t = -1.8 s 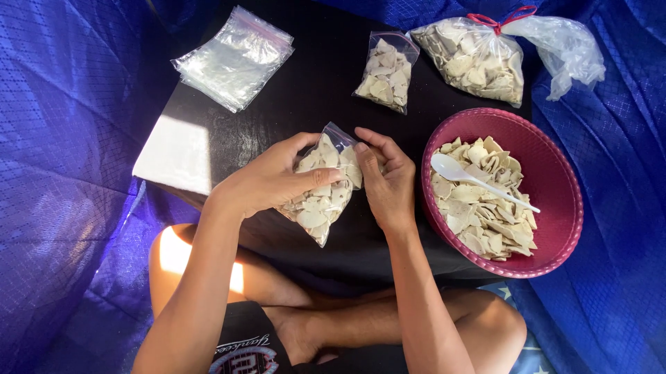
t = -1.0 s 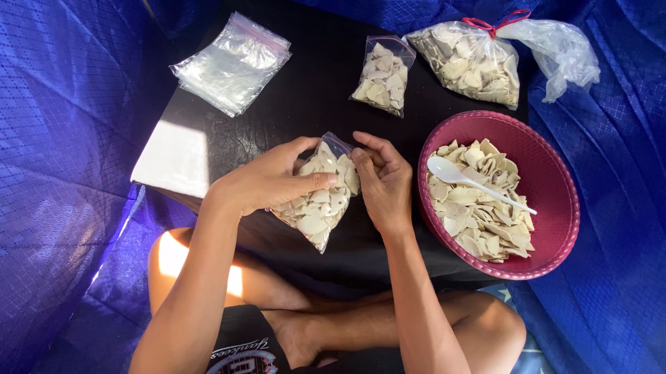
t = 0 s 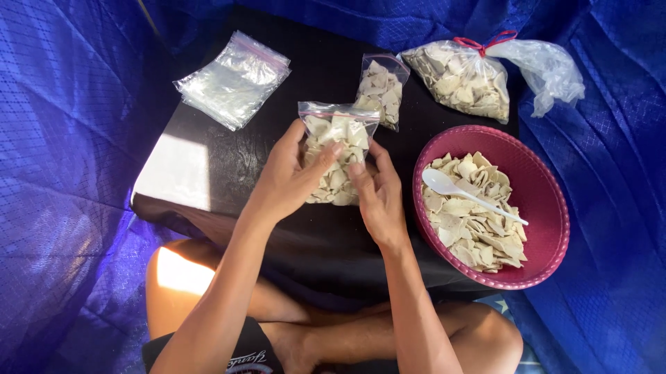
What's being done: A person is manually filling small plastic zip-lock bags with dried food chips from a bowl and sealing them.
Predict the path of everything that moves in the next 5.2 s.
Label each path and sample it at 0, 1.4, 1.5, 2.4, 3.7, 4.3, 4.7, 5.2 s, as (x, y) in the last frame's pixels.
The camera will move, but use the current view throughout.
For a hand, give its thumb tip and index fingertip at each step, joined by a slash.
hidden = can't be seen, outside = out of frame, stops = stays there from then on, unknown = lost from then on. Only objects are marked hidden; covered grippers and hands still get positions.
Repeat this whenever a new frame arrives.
small zip-lock bag of chips: (336, 155) (331, 158) (334, 159) (332, 164) (330, 171) (335, 162) (334, 158) (337, 167)
left hand: (340, 150)/(332, 132) (375, 124)/(355, 131) (370, 121)/(357, 132) (327, 96)/(318, 128) (331, 145)/(322, 142) (335, 139)/(333, 109) (326, 123)/(313, 82) (330, 111)/(302, 134)
right hand: (359, 165)/(360, 140) (343, 174)/(341, 165) (347, 173)/(343, 164) (346, 173)/(341, 166) (346, 178)/(339, 165) (351, 171)/(346, 153) (350, 173)/(351, 152) (355, 178)/(349, 158)

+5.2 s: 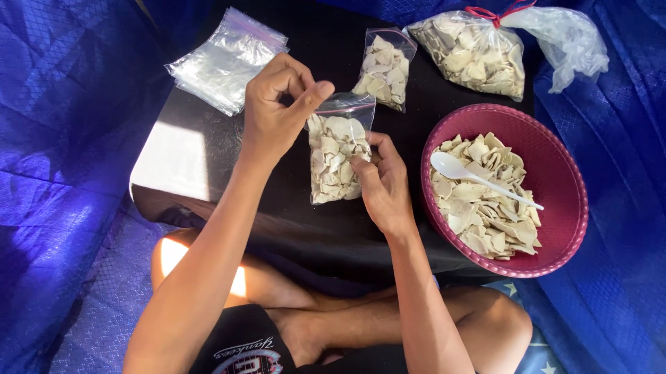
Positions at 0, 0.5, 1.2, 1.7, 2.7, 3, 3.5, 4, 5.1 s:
small zip-lock bag of chips: (339, 150) (338, 151) (334, 156) (335, 153) (340, 142) (335, 130) (374, 125) (358, 147) (323, 182)
left hand: (331, 89)/(302, 114) (328, 73)/(317, 118) (375, 114)/(351, 116) (375, 103)/(357, 109) (344, 123)/(345, 97) (344, 140)/(346, 124) (365, 144)/(350, 95) (342, 157)/(352, 145) (322, 192)/(321, 134)
right hand: (359, 161)/(353, 140) (358, 170)/(351, 143) (353, 169)/(349, 143) (354, 169)/(350, 142) (361, 160)/(362, 136) (355, 157)/(371, 124) (355, 160)/(362, 124) (360, 165)/(368, 120) (363, 147)/(357, 134)

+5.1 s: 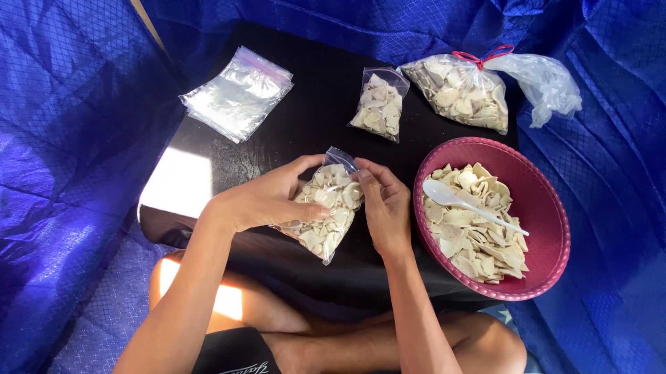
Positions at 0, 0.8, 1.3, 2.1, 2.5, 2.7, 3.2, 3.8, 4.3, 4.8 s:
small zip-lock bag of chips: (324, 206) (322, 209) (320, 209) (321, 206) (287, 166) (286, 164) (298, 170) (296, 173) (292, 169) (290, 164)
left hand: (323, 215)/(322, 161) (346, 220)/(340, 177) (346, 210)/(341, 171) (343, 205)/(345, 187) (296, 157)/(300, 140) (298, 151)/(299, 135) (308, 166)/(307, 146) (307, 169)/(307, 150) (301, 162)/(302, 147) (291, 144)/(293, 139)
right hand: (362, 174)/(356, 161) (359, 176)/(348, 178) (356, 176)/(344, 179) (354, 178)/(351, 176) (376, 176)/(370, 155) (365, 183)/(362, 154) (372, 165)/(364, 152) (324, 130)/(328, 103) (315, 139)/(322, 150) (332, 158)/(332, 140)

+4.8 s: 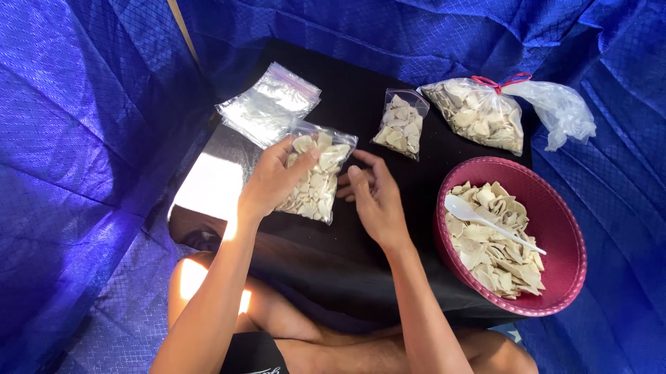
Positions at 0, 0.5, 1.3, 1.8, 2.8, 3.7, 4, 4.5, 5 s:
small zip-lock bag of chips: (314, 173) (306, 162) (309, 157) (319, 156) (335, 180) (334, 184) (333, 182) (339, 170) (321, 146)
left hand: (317, 154)/(318, 150) (303, 140)/(311, 135) (307, 135)/(314, 135) (317, 136)/(321, 136) (334, 146)/(329, 149) (334, 156)/(329, 156) (331, 155)/(327, 150) (341, 183)/(343, 169) (330, 153)/(324, 133)
right hand: (355, 170)/(354, 153) (336, 201)/(346, 160) (339, 205)/(346, 161) (340, 201)/(348, 161) (342, 198)/(340, 194) (340, 200)/(338, 196) (340, 200)/(338, 195) (346, 188)/(350, 172) (360, 179)/(370, 157)

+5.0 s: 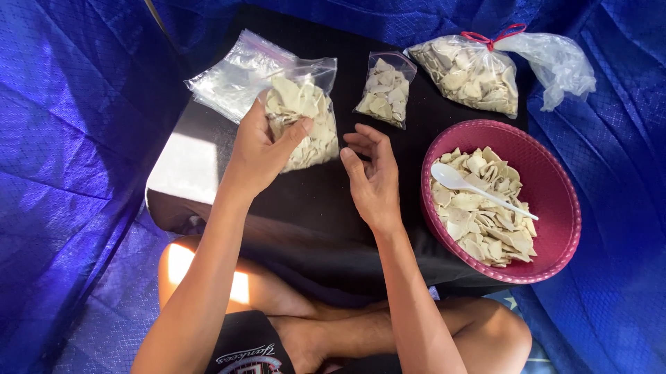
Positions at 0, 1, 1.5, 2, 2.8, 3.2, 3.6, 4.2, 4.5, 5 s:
small zip-lock bag of chips: (301, 117) (306, 188) (304, 188) (315, 177) (346, 159) (348, 160) (348, 161) (349, 160) (339, 153) (334, 156)
left hand: (310, 124)/(303, 103) (321, 185)/(307, 152) (318, 172)/(311, 156) (329, 163)/(329, 154) (349, 149)/(332, 115) (349, 156)/(337, 125) (348, 154)/(344, 137) (348, 154)/(338, 124) (336, 142)/(333, 117) (332, 114)/(324, 112)
right hand: (345, 151)/(355, 127) (341, 156)/(336, 155) (345, 155)/(334, 153) (365, 144)/(363, 125) (371, 147)/(379, 125) (370, 146)/(373, 128) (371, 148)/(364, 137) (375, 146)/(370, 132) (349, 152)/(355, 132) (346, 156)/(343, 144)

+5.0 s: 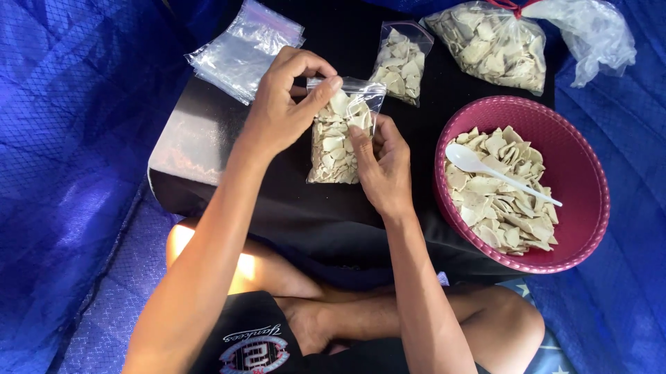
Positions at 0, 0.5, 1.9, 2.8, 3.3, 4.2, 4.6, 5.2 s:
small zip-lock bag of chips: (341, 132) (340, 136) (346, 118) (374, 134) (357, 150) (347, 124) (358, 51) (364, 44)
left hand: (339, 84)/(331, 82) (336, 101)/(324, 100) (347, 97)/(348, 86) (368, 169)/(359, 130) (363, 165)/(353, 129) (342, 134)/(346, 106) (354, 54)/(353, 31) (367, 47)/(352, 18)
right hand: (354, 132)/(351, 119) (354, 132)/(350, 122) (350, 132)/(356, 114) (385, 123)/(406, 90) (382, 124)/(397, 91) (382, 115)/(397, 93) (370, 89)/(379, 63) (358, 84)/(374, 51)

